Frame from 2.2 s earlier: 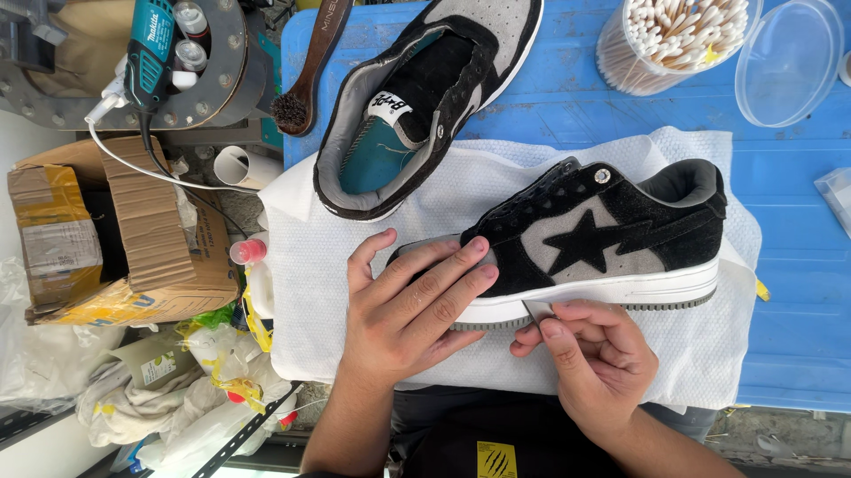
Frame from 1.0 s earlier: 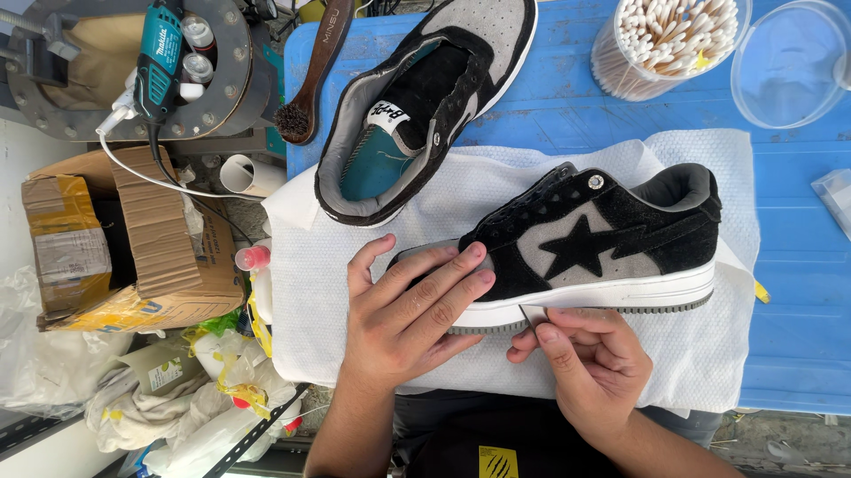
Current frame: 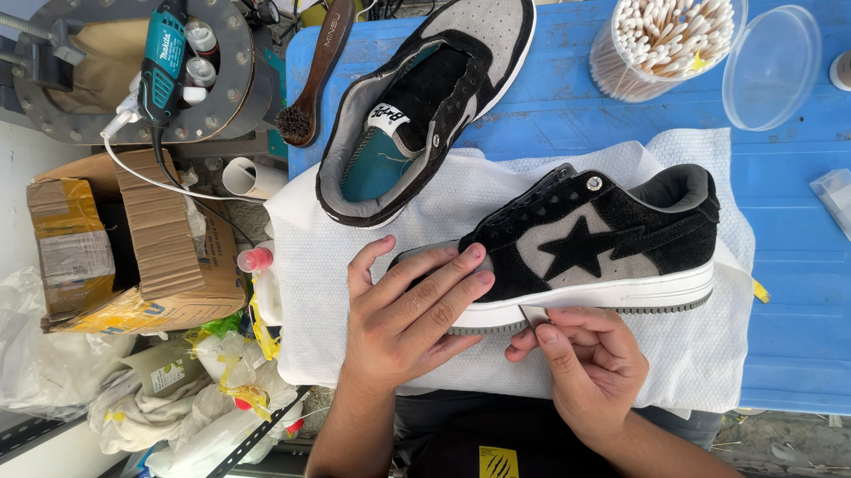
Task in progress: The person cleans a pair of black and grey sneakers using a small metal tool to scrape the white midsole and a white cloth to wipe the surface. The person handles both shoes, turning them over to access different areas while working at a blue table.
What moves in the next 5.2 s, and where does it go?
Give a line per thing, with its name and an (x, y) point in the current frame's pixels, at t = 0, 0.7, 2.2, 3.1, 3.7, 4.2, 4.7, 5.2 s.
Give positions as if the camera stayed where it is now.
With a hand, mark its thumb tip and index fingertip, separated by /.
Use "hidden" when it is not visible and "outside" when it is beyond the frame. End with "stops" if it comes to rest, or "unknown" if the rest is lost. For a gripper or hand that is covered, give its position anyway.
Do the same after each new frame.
small metal blade: (533, 315) (532, 314) (530, 315) (530, 316) (546, 334) (538, 348) (530, 332) (525, 327)
right hand: (551, 337)/(553, 315) (548, 337)/(550, 312) (547, 335)/(546, 313) (548, 337)/(547, 314) (557, 349)/(564, 327) (539, 356)/(560, 364) (522, 342)/(546, 363) (516, 343)/(540, 360)

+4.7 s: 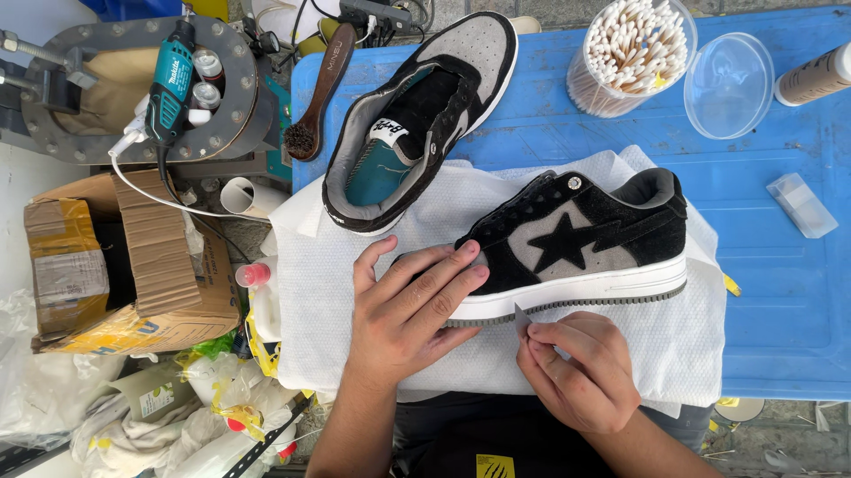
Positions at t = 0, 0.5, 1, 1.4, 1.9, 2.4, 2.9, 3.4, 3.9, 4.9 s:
small metal blade: (523, 320) (518, 316) (520, 316) (519, 315) (520, 316) (520, 315) (522, 318) (520, 317) (536, 334) (539, 316)
right hand: (515, 330)/(538, 347) (509, 332)/(533, 345) (513, 329)/(534, 344) (511, 332)/(530, 343) (512, 331)/(532, 343) (512, 331)/(531, 343) (516, 330)/(538, 350) (513, 331)/(536, 347) (533, 335)/(559, 350) (551, 332)/(554, 318)

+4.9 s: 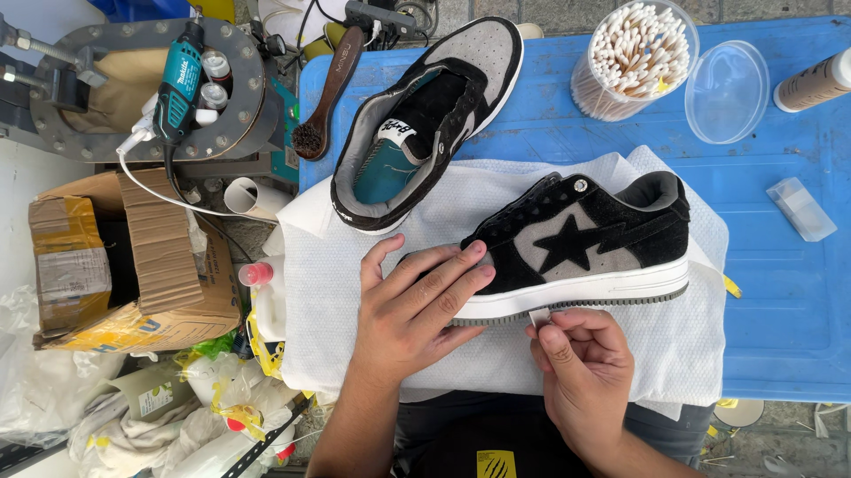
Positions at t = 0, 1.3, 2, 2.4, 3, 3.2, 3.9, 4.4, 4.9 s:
small metal blade: (540, 317) (532, 294) (524, 296) (523, 297) (523, 297) (524, 297) (526, 296) (524, 299) (707, 310)
left hand: (495, 319)/(491, 270) (490, 311)/(484, 259) (489, 313)/(484, 261) (489, 314)/(485, 263) (489, 314)/(485, 263) (487, 316)/(485, 263) (489, 312)/(485, 263) (489, 314)/(485, 262) (522, 330)/(498, 275)
right hand: (551, 333)/(555, 319) (543, 321)/(549, 293) (537, 324)/(541, 297) (535, 323)/(539, 298) (535, 323)/(541, 298) (535, 324)/(540, 299) (536, 322)/(542, 297) (537, 324)/(541, 299) (711, 330)/(722, 306)

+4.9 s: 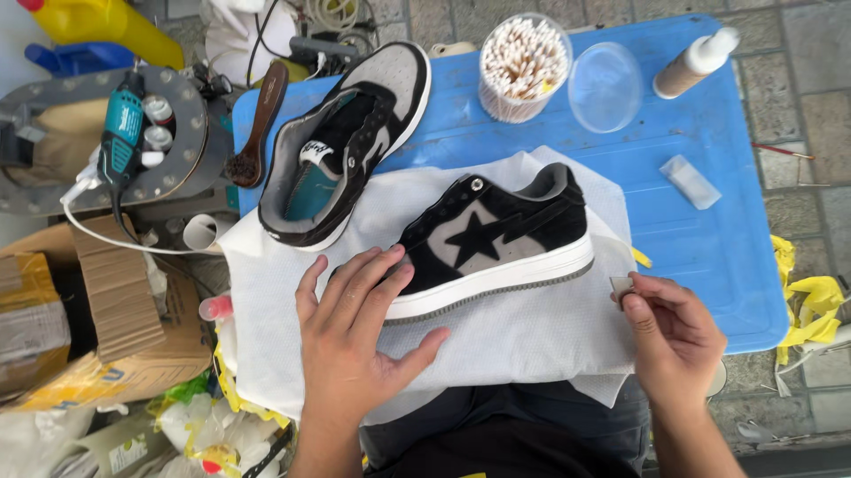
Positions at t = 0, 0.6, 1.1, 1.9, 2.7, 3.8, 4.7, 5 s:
small metal blade: (621, 285) hidden hidden hidden hidden (455, 317) stops
left hand: (440, 323)/(407, 274) (436, 282)/(401, 263) (438, 312)/(401, 253) (436, 319)/(411, 264) (434, 317)/(415, 270) (435, 323)/(416, 274) stops
right hand: (626, 304)/(632, 281) (577, 311)/(570, 292) (536, 340)/(540, 337) (454, 350)/(467, 293) (450, 360)/(460, 307) (439, 341)/(458, 298) stops

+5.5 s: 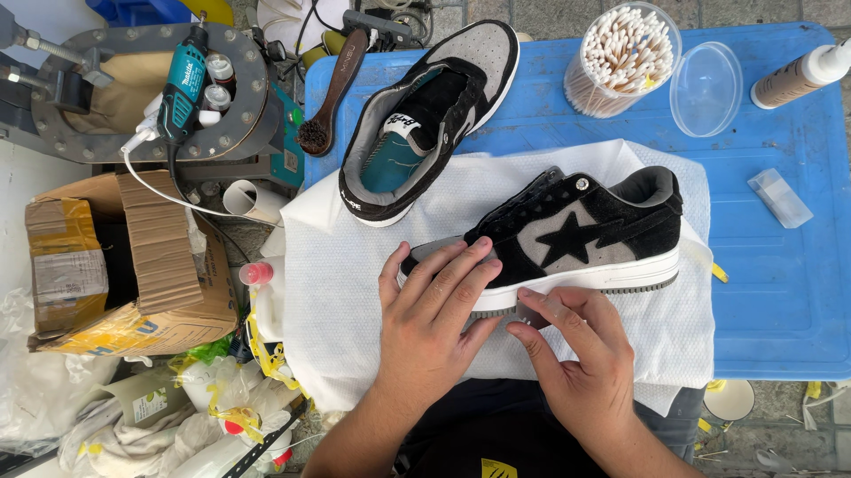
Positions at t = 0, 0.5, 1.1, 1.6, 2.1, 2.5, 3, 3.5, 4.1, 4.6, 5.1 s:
black and grey sneaker: (556, 240) (556, 241) (555, 241) (554, 239) (549, 241) (544, 238) (542, 246) (548, 239) (563, 240) (577, 242) (547, 255)
small metal blade: (527, 312) (525, 313) (528, 312) (536, 322) (558, 341) (580, 333) (579, 338) (581, 338) hidden hidden (686, 328)
left hand: (503, 316)/(495, 266) (502, 316)/(495, 266) (502, 318)/(495, 266) (501, 315)/(494, 264) (509, 305)/(489, 262) (494, 303)/(483, 259) (471, 312)/(482, 265) (490, 312)/(486, 256) (490, 308)/(493, 251) (517, 314)/(495, 252) (492, 311)/(416, 243)
right hand: (508, 331)/(524, 292) (505, 327)/(522, 292) (511, 324)/(528, 292) (518, 340)/(542, 301) (548, 363)/(560, 319) (571, 355)/(580, 322) (576, 362)/(579, 331) (578, 360)/(581, 332) (594, 350)/(606, 346) (528, 351)/(538, 348) (691, 334)/(691, 328)

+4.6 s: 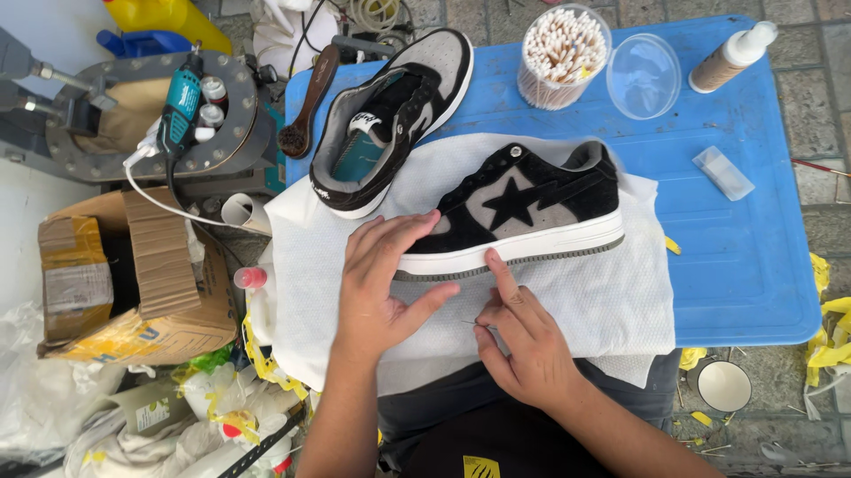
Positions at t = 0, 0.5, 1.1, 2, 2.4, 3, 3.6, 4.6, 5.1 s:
black and grey sneaker: (505, 212) (481, 227) (483, 224) (498, 198) (499, 195) (493, 192) stops
small metal blade: hidden (623, 292) (635, 264) (628, 243) (574, 195) (572, 228) (562, 226) (536, 214) (531, 216)
left hand: (459, 285)/(430, 225) (439, 286)/(362, 224) (382, 271)/(369, 223) (478, 267)/(493, 170) (476, 270)/(497, 163) (491, 262)/(514, 187) stops
right hand: (483, 327)/(491, 323) (629, 297)/(626, 291) (647, 270)/(643, 271) (630, 247)/(631, 239) (590, 205)/(590, 185) (581, 227)/(592, 217) (576, 228)/(586, 216) (560, 213)/(551, 197) (561, 215)/(548, 198)

